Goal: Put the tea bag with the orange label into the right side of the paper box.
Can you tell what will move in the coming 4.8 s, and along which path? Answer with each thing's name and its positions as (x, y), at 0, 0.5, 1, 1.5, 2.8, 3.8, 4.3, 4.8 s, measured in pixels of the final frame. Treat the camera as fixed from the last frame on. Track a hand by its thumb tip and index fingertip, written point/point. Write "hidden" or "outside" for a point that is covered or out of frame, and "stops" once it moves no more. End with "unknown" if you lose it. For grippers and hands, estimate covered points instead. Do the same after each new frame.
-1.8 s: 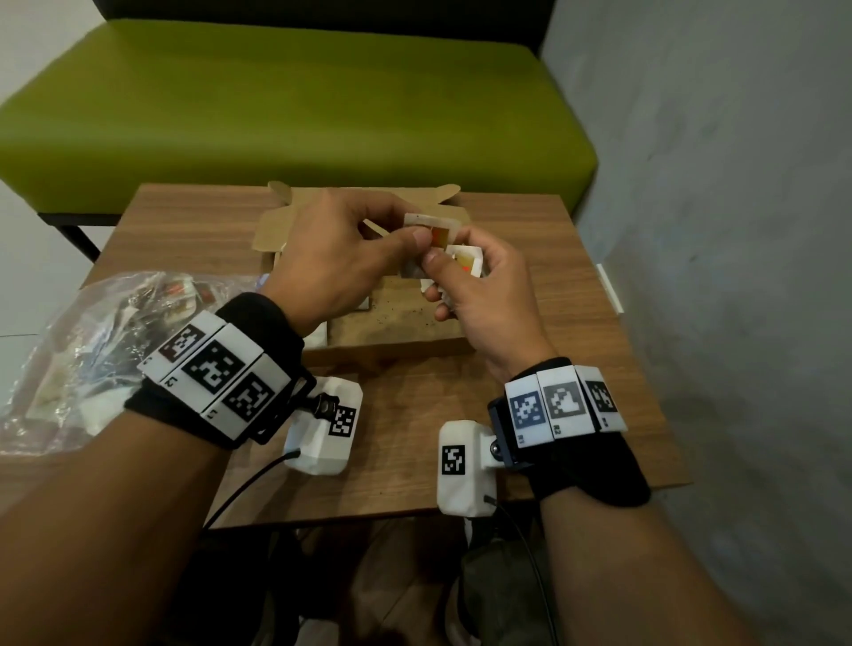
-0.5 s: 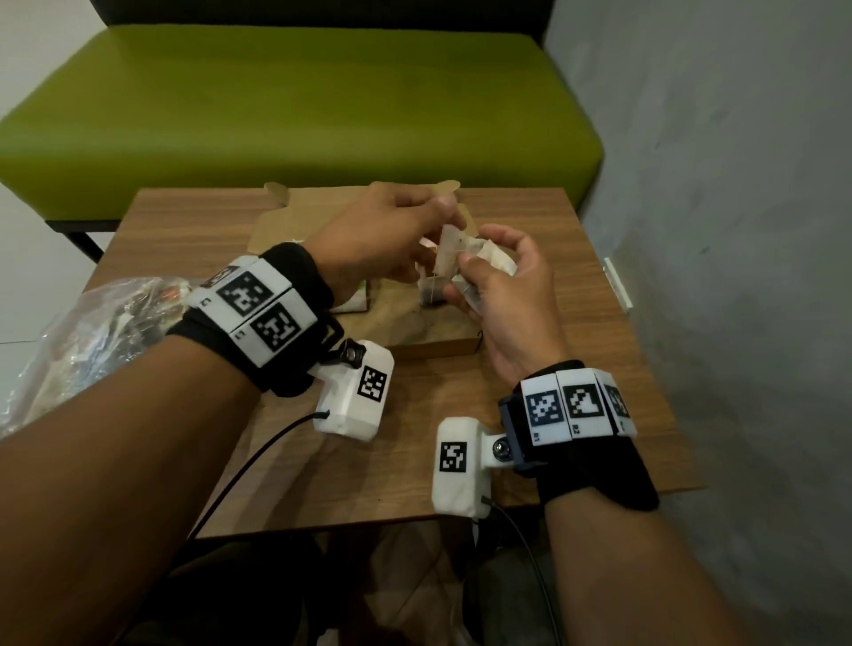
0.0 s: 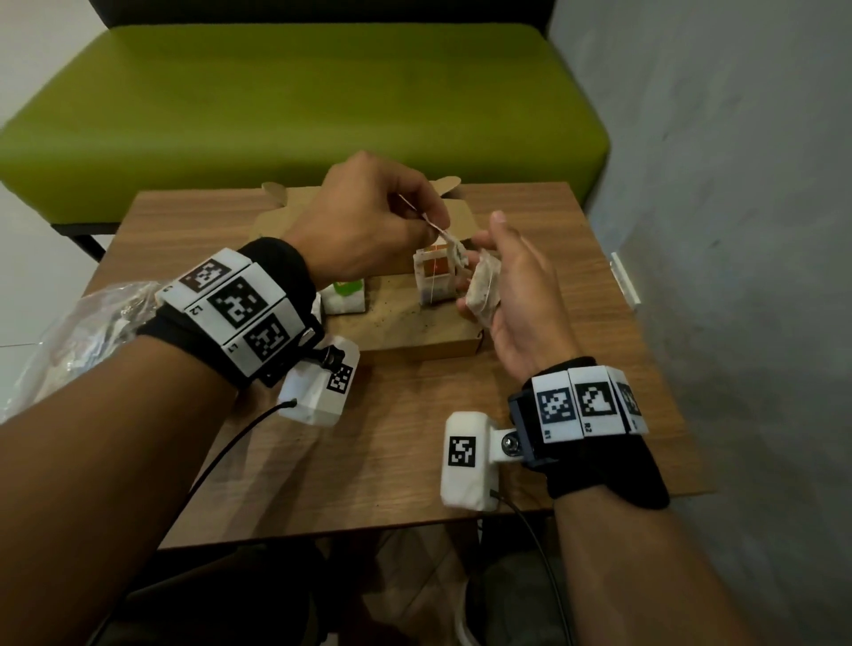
orange-label tea bag: (449, 242) (435, 234) (435, 232) (429, 270) (437, 291) (437, 291) hidden hidden
orange-label tea bag: (483, 286) hidden hidden hidden (469, 262) (439, 236) (443, 303) (436, 300)
left hand: (433, 230)/(444, 226) (433, 207)/(430, 187) (441, 235)/(442, 233) (435, 272)/(428, 272) (467, 240)/(461, 233) (443, 231)/(437, 227) (441, 296)/(435, 290) (407, 244)/(384, 252)
right hand: (491, 217)/(466, 233) (442, 250)/(447, 245) (447, 240)/(449, 243) (475, 222)/(457, 249) (465, 236)/(456, 228) (442, 249)/(435, 238) (457, 279)/(459, 254) (441, 243)/(441, 235)

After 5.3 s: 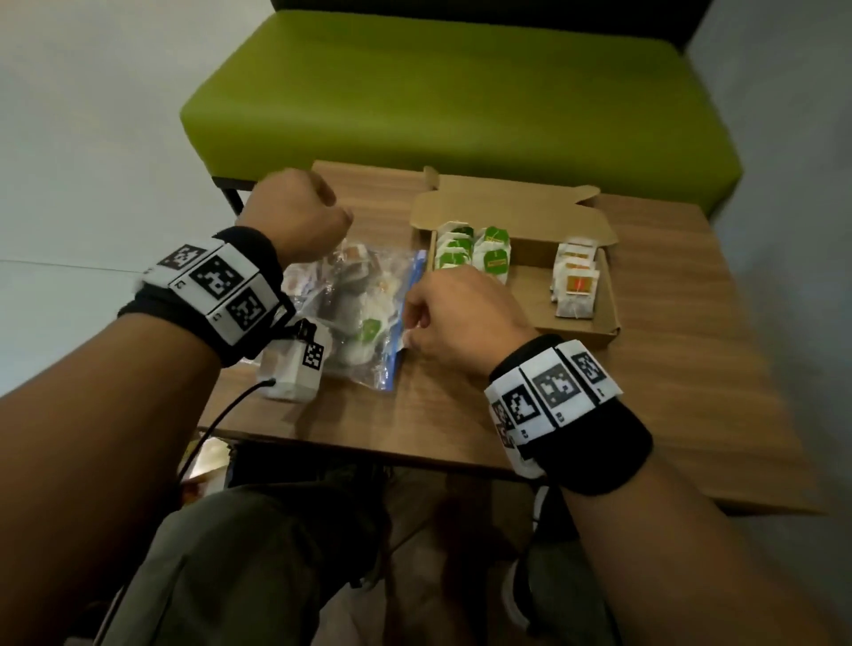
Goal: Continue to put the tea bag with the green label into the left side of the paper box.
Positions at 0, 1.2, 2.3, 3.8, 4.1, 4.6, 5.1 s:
clear zip bag of tea bags: (353, 313) (315, 301) (326, 297) (361, 271) stops
green-label tea bag: hidden hidden hidden (411, 146) (460, 154) (507, 217) (528, 196)
left hand: (349, 206)/(329, 200) (296, 310)/(291, 276) (314, 323)/(301, 303) (385, 115)/(396, 160) (475, 161)/(452, 168) (496, 198)/(499, 228) (507, 218)/(511, 209)
right hand: (406, 326)/(408, 324) (331, 328)/(332, 327) (332, 342)/(329, 328) (433, 165)/(414, 148) (508, 138)/(440, 157) (516, 232)/(506, 211) (566, 201)/(571, 212)

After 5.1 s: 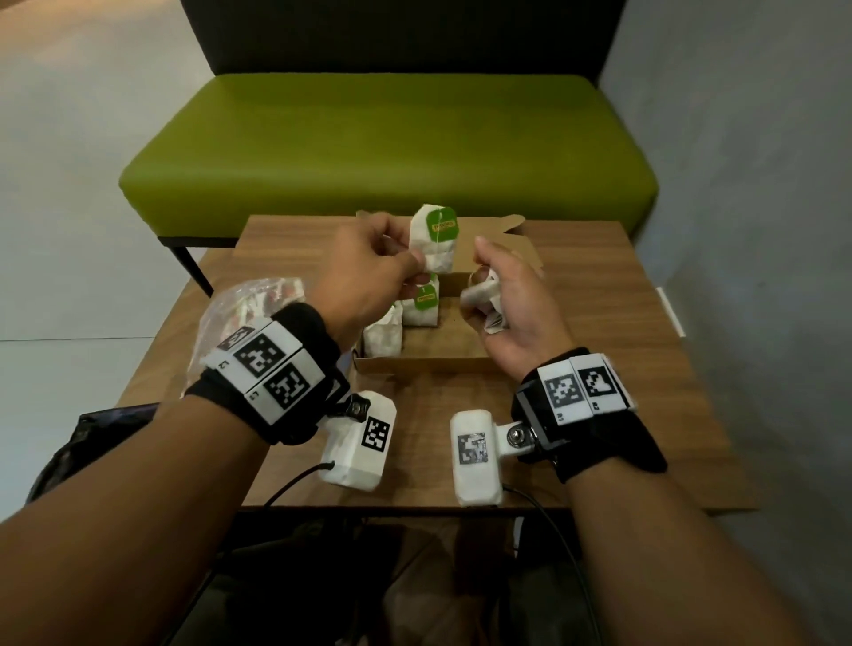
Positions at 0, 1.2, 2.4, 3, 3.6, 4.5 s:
green-label tea bag: (434, 238) (452, 348) hidden (447, 282) (458, 269) (439, 311)
left hand: (419, 260)/(419, 252) (484, 332)/(445, 333) (452, 346)/(443, 323) (450, 261)/(461, 246) (439, 249)/(446, 252) (429, 295)/(429, 303)
right hand: (472, 240)/(477, 249) (484, 263)/(488, 269) (476, 281)/(478, 285) (445, 286)/(445, 295) (479, 251)/(468, 255) (495, 252)/(477, 281)

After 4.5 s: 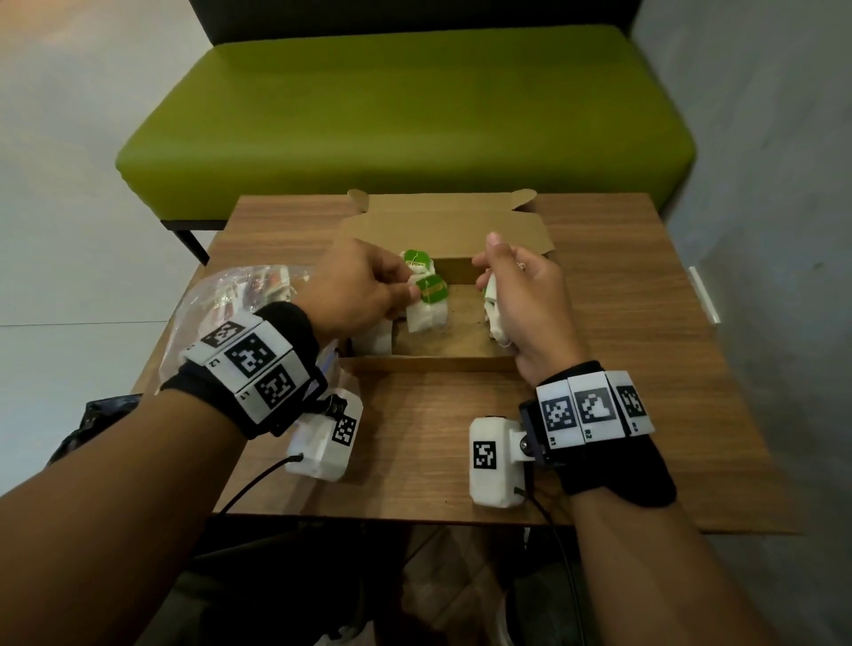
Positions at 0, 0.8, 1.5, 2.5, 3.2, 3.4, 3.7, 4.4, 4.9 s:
green-label tea bag: hidden (470, 278) (432, 271) (430, 252) (416, 266) (418, 268) (425, 264) stops
left hand: (420, 283)/(420, 292) (452, 252)/(439, 264) (428, 282)/(429, 282) (418, 243)/(417, 218) (411, 206)/(419, 208) (422, 225)/(430, 220) (423, 264)/(433, 244) (418, 231)/(418, 223) (430, 262)/(421, 251)
right hand: (494, 233)/(474, 267) (480, 235)/(456, 254) (455, 271)/(461, 251) (439, 242)/(436, 268) (431, 256)/(427, 266) (433, 255)/(432, 268) (437, 251)/(431, 261) (439, 255)/(438, 261) (447, 250)/(440, 254)

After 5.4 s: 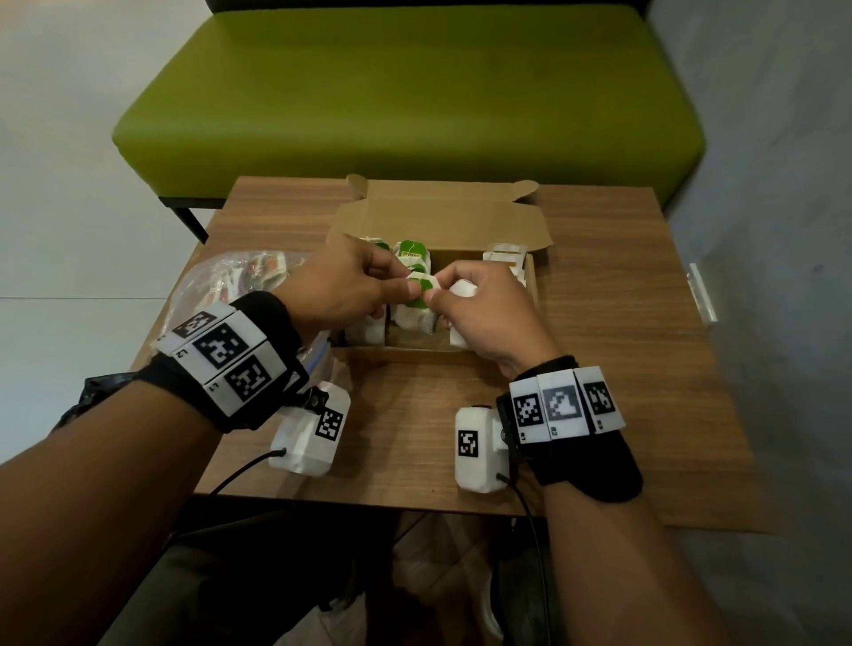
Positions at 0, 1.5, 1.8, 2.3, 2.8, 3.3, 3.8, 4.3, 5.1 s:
white tea bag: hidden (461, 266) (455, 250) (430, 204) (445, 258) (438, 232) (454, 204) (419, 201) (420, 245)
white tea bag: hidden hidden (500, 274) (496, 249) (488, 259) (489, 261) (486, 250) (494, 235) (463, 270)
left hand: (422, 284)/(414, 292) (437, 250)/(445, 245) (430, 224)/(445, 221) (402, 201)/(423, 186) (459, 228)/(462, 225) (440, 211)/(445, 170) (439, 184)/(447, 182) (400, 173)/(409, 186) (409, 217)/(415, 225)
right hand: (422, 288)/(424, 294) (487, 221)/(466, 240) (492, 236)/(482, 233) (500, 214)/(488, 223) (438, 253)/(449, 249) (444, 248)/(451, 252) (445, 241)/(458, 226) (497, 243)/(494, 230) (456, 249)/(455, 243)

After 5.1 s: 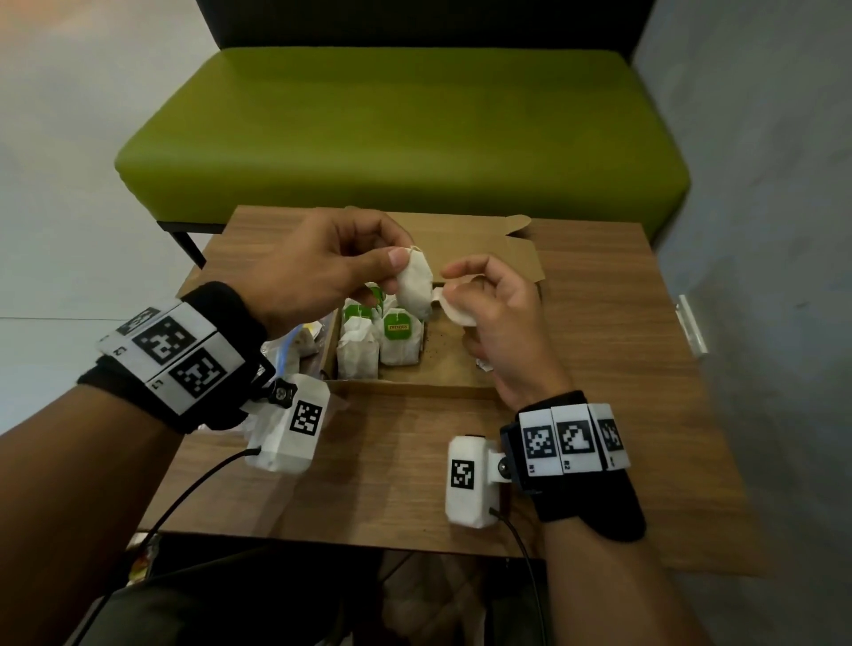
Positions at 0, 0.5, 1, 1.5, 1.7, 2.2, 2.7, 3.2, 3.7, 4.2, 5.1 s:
white tea bag: (414, 282) (405, 321) (402, 326) (401, 341) (402, 340) (401, 349) (401, 349) (401, 349) (401, 349) hidden hidden
white tea bag: (457, 305) (467, 317) (496, 287) (459, 303) (452, 307) (441, 289) (437, 292) (434, 295) (425, 306) (401, 353) hidden
green-label tea bag: hidden hidden hidden hidden hidden hidden hidden hidden hidden (486, 346) (466, 319)
left hand: (404, 254)/(409, 262) (394, 298)/(399, 301) (388, 300)/(391, 306) (397, 312)/(400, 313) (395, 306)/(392, 311) (431, 269)/(432, 268) (417, 254)/(435, 243) (430, 266)/(427, 270) (424, 310)/(409, 313) (391, 347)/(378, 349) (471, 319)/(455, 286)
right hand: (450, 284)/(449, 280) (475, 310)/(459, 300) (499, 283)/(502, 271) (458, 291)/(477, 282) (447, 291)/(472, 288) (475, 258)/(469, 284) (442, 287)/(444, 290) (446, 280)/(451, 282) (437, 289)/(438, 300) (472, 316)/(459, 282) (454, 290)/(476, 264)

